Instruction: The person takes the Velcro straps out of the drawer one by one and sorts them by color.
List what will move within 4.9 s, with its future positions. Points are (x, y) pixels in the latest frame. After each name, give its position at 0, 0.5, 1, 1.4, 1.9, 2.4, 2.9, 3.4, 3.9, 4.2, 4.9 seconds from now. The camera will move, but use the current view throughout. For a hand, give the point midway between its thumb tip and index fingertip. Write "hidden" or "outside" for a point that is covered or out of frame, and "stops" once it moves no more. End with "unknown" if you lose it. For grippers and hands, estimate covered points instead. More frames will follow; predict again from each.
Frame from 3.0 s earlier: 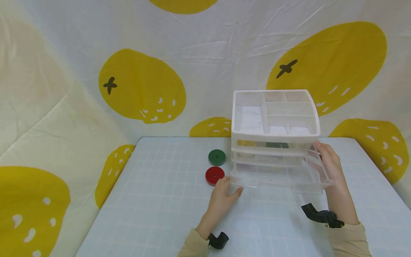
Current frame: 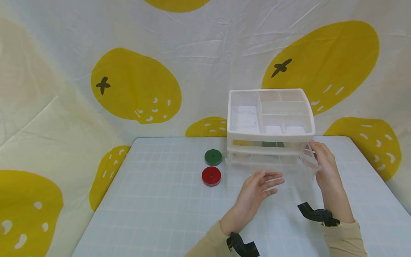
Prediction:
clear plastic drawer: (273, 159) (272, 155) (271, 151) (269, 148) stops
left hand: (273, 172) (273, 165) (270, 157) (269, 152) (268, 148) (268, 146) (265, 149) (263, 161) (263, 161) (261, 159) (261, 158)

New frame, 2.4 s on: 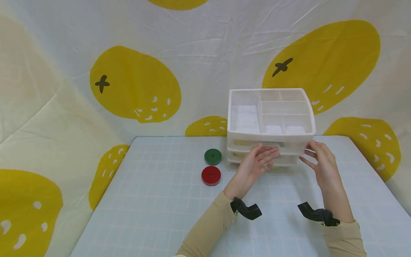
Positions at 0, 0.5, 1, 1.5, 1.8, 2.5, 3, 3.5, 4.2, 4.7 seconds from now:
clear plastic drawer: (265, 158) (265, 158) (265, 158) (265, 158) (265, 158) (265, 158) (265, 159) (266, 160) (267, 166) (268, 171)
left hand: (268, 146) (265, 149) (263, 161) (263, 161) (262, 159) (261, 158) (261, 160) (263, 164) (264, 175) (266, 181)

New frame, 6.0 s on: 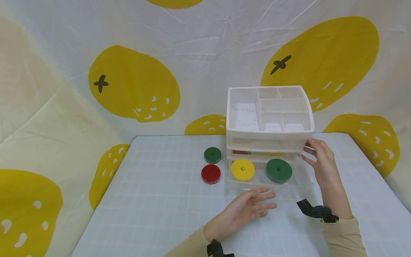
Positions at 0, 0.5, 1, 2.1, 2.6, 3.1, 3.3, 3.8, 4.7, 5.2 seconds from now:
left hand: (266, 192) (264, 196) (261, 181) (253, 174) (251, 174) (250, 175) (251, 175) (254, 174) (251, 173) (242, 176)

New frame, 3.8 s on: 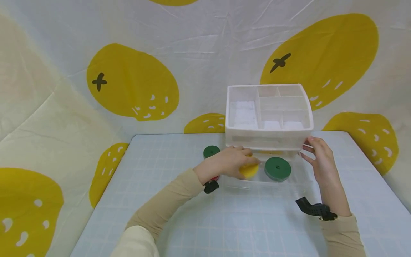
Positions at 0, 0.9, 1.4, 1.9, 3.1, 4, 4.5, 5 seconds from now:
yellow Velcro strap roll: (248, 168) (244, 166) (235, 170) (220, 177) (210, 195) stops
left hand: (253, 172) (250, 172) (241, 174) (226, 182) (216, 198) (216, 199) (216, 199) (215, 196)

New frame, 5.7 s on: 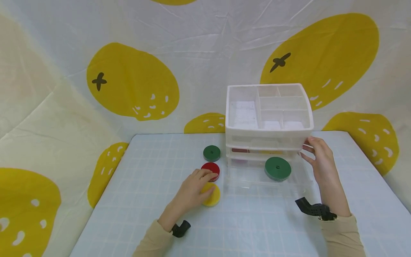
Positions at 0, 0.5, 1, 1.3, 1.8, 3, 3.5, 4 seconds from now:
left hand: (215, 184) (224, 175) (236, 168) (246, 166) (261, 162) (286, 171) (285, 177) (286, 179)

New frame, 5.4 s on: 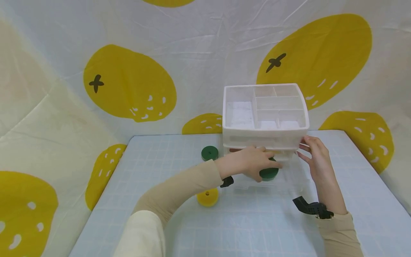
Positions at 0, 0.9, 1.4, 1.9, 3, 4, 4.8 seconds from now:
green Velcro strap roll: (266, 168) (251, 166) (234, 166) (212, 166) (193, 153) stops
left hand: (274, 177) (259, 171) (242, 169) (219, 169) (198, 153) (195, 150) (194, 152)

